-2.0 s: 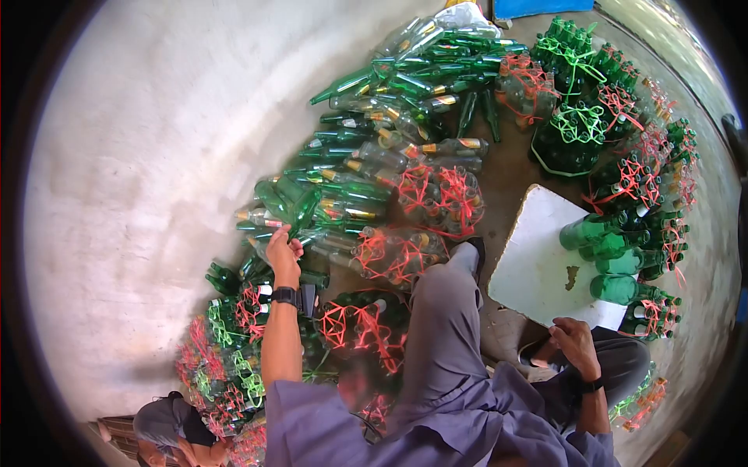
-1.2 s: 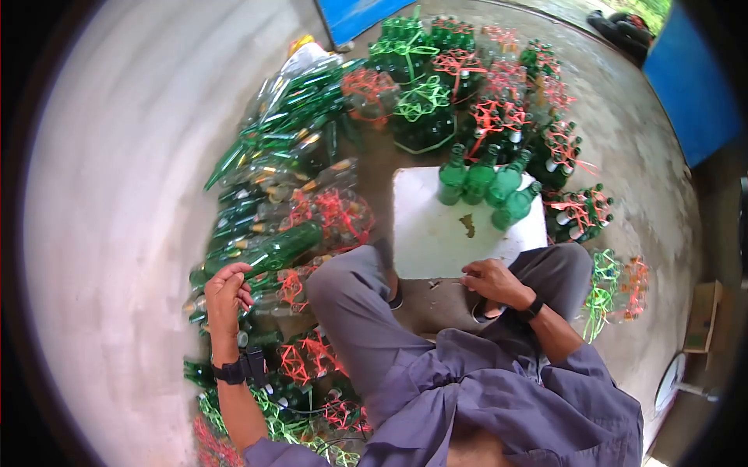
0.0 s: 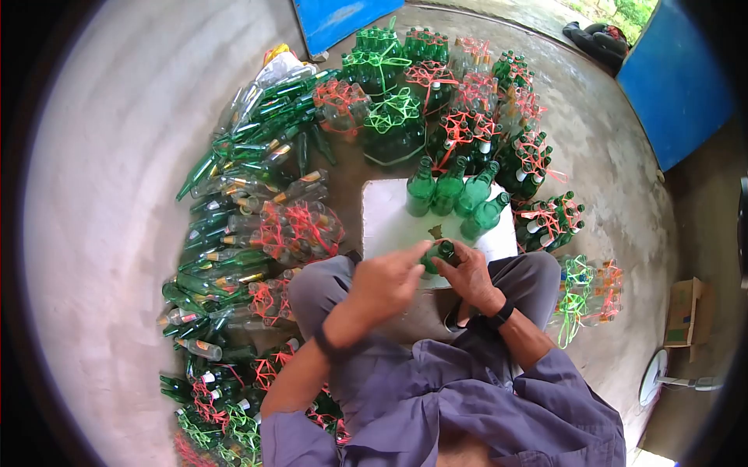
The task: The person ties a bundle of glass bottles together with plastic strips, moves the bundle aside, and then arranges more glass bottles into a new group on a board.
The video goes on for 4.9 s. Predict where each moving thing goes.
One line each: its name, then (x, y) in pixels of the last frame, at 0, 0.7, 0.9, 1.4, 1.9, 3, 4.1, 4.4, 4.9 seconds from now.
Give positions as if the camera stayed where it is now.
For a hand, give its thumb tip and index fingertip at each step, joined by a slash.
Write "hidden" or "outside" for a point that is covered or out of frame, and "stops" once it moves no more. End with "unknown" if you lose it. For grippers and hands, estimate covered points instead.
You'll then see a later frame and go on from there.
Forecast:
green glass bottle: (438, 255) (449, 221) stops
green glass bottle: (166, 280) (166, 280) (166, 280) (166, 280) (166, 280) (191, 273) stops
left hand: (418, 267)/(426, 247) (276, 295)/(282, 291) (273, 295)/(279, 293) (278, 306)/(284, 304) (244, 322)/(250, 320) (230, 273)/(222, 271) (225, 267)/(220, 268) (238, 266)/(237, 267) (228, 259)/(227, 259)
right hand: (435, 261)/(439, 246) (453, 211)/(457, 207) (455, 207)/(459, 208) (460, 202)/(463, 198) (462, 206)/(467, 201) (309, 322)/(292, 280) (304, 325)/(288, 278) (304, 324)/(290, 273) (323, 322)/(321, 270)

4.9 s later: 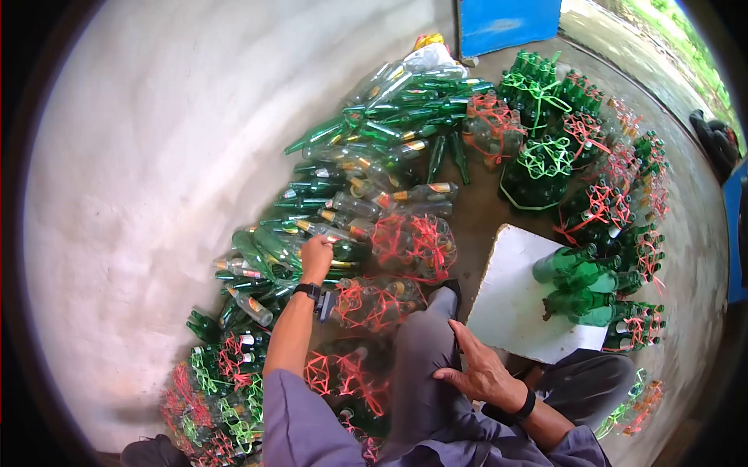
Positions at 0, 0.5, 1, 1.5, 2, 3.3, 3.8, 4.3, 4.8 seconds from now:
green glass bottle: (286, 246) (360, 256) (541, 302) (570, 300) (566, 298) (552, 291) stops
left hand: (326, 242)/(325, 241) (332, 244)/(330, 233) (543, 289)/(546, 273) (577, 301)/(580, 292) (581, 297)/(586, 286) (304, 313)/(308, 310) (285, 289)/(286, 289) (281, 269)/(277, 271) (274, 280)/(274, 275)
right hand: (437, 377)/(456, 323) (510, 380)/(515, 359) (521, 376)/(525, 361) (526, 383)/(533, 374) (529, 387)/(536, 367) (450, 394)/(465, 347) (400, 383)/(399, 328) (398, 385)/(394, 327) (394, 385)/(390, 326)

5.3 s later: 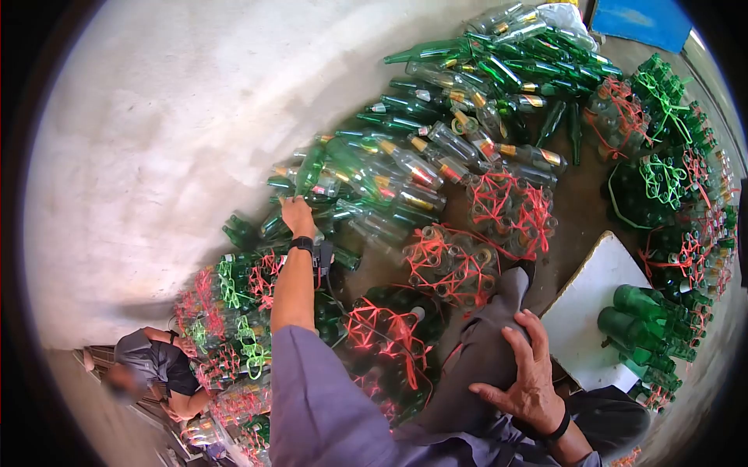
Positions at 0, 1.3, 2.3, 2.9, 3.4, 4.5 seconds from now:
green glass bottle: (310, 169) (346, 218) (580, 309) (612, 388) (618, 401) (632, 397)
left hand: (298, 196)/(297, 197) (379, 258)/(380, 240) (591, 310)/(591, 291) (619, 390)/(626, 381) (615, 415)/(633, 402) (530, 326)/(533, 315)
right hand: (474, 390)/(504, 333) (540, 407)/(572, 374) (551, 403)/(561, 387) (587, 401)/(618, 387) (605, 399)/(626, 390) (641, 399)/(643, 404)

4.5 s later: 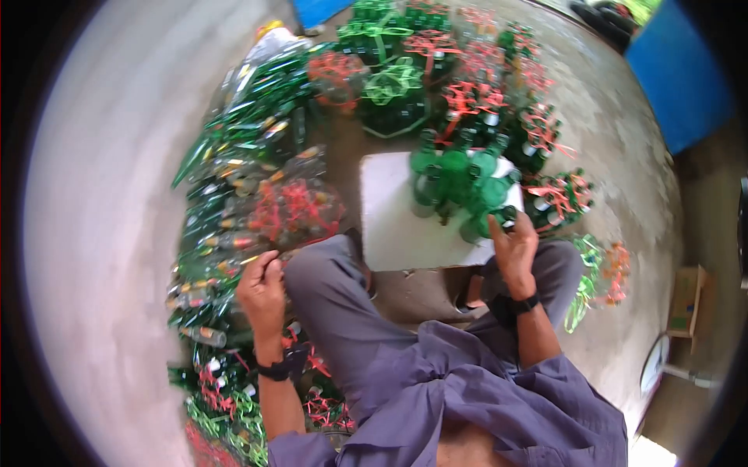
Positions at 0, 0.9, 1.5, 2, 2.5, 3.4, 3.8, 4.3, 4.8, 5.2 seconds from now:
green glass bottle: hidden (194, 272) (194, 272) (195, 266) (195, 266) (193, 281) (205, 278) (278, 230) (422, 243) (456, 225)
left hand: (272, 262)/(271, 255) (249, 303)/(254, 300) (239, 289)/(242, 288) (229, 270)/(227, 272) (228, 265)/(228, 267) (191, 298)/(195, 298) (201, 309)/(203, 309) (221, 259)/(231, 256) (410, 233)/(401, 224) (460, 222)/(449, 210)
right hand: (493, 217)/(504, 218) (492, 251)/(504, 252) (315, 337)/(280, 296) (300, 332)/(272, 297) (300, 337)/(273, 303) (302, 333)/(273, 294) (312, 334)/(275, 291) (402, 315)/(395, 279) (424, 305)/(423, 280) (425, 305)/(424, 285)

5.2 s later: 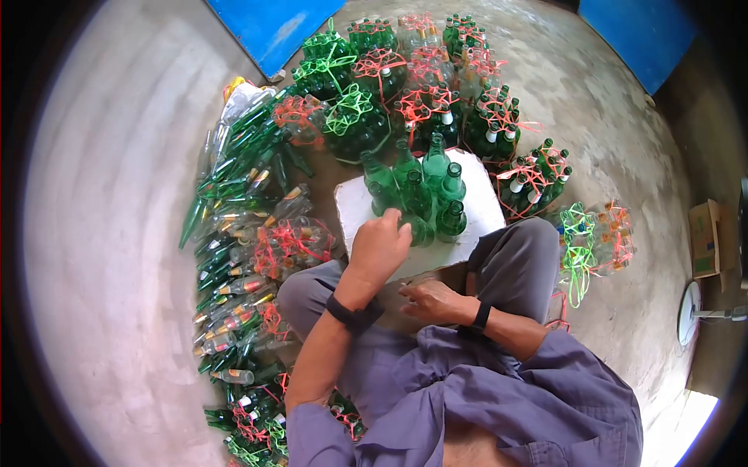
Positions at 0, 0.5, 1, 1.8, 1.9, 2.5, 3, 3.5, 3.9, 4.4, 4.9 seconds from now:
green glass bottle: hidden hidden hidden (256, 317) (256, 317) (256, 317) (262, 312) (260, 315) (257, 315) (236, 319) (217, 291)
left hand: (407, 227)/(397, 219) (427, 228)/(411, 204) (282, 284)/(277, 275) (261, 339)/(265, 339) (260, 337)/(264, 340) (250, 326)/(245, 330) (246, 322)/(248, 328) (247, 330)/(241, 331) (247, 323)/(245, 322) (223, 326)/(219, 324) (198, 303)/(192, 296)
right hand: (404, 310)/(401, 292) (410, 317)/(406, 300) (406, 318)/(402, 302) (297, 342)/(269, 301) (289, 342)/(264, 299) (278, 347)/(261, 310) (277, 346)/(260, 311) (278, 341)/(260, 304) (282, 338)/(262, 299) (284, 338)/(262, 296) (330, 324)/(318, 285)

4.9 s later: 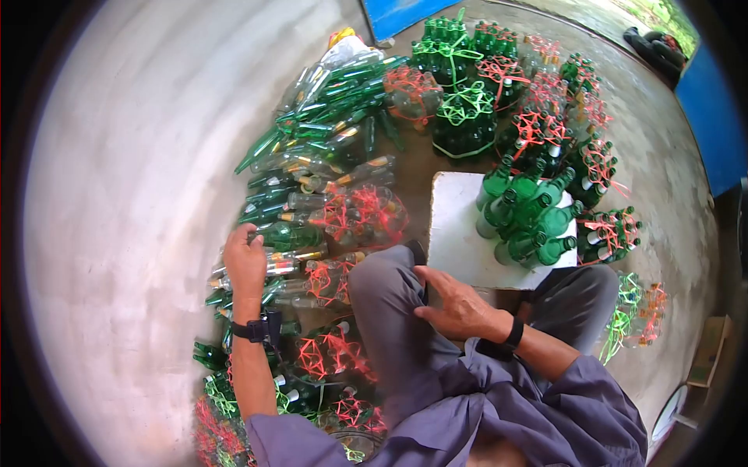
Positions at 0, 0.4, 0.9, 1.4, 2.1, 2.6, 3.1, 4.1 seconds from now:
green glass bottle: (289, 236) (370, 226) (496, 251) (513, 248) (485, 242) (480, 244) (483, 245) (479, 251)
left hand: (257, 241)/(252, 231) (334, 218)/(333, 201) (485, 240)/(489, 228) (504, 239)/(512, 224) (472, 242)/(471, 233) (464, 222)/(473, 226) (479, 216)/(493, 216) (473, 219)/(487, 222)
right hand: (421, 314)/(421, 269) (480, 316)/(481, 297) (481, 316)/(484, 304) (486, 322)/(488, 308) (517, 303)/(511, 303) (571, 248)/(553, 256) (570, 231)/(551, 236) (568, 227)/(549, 231)

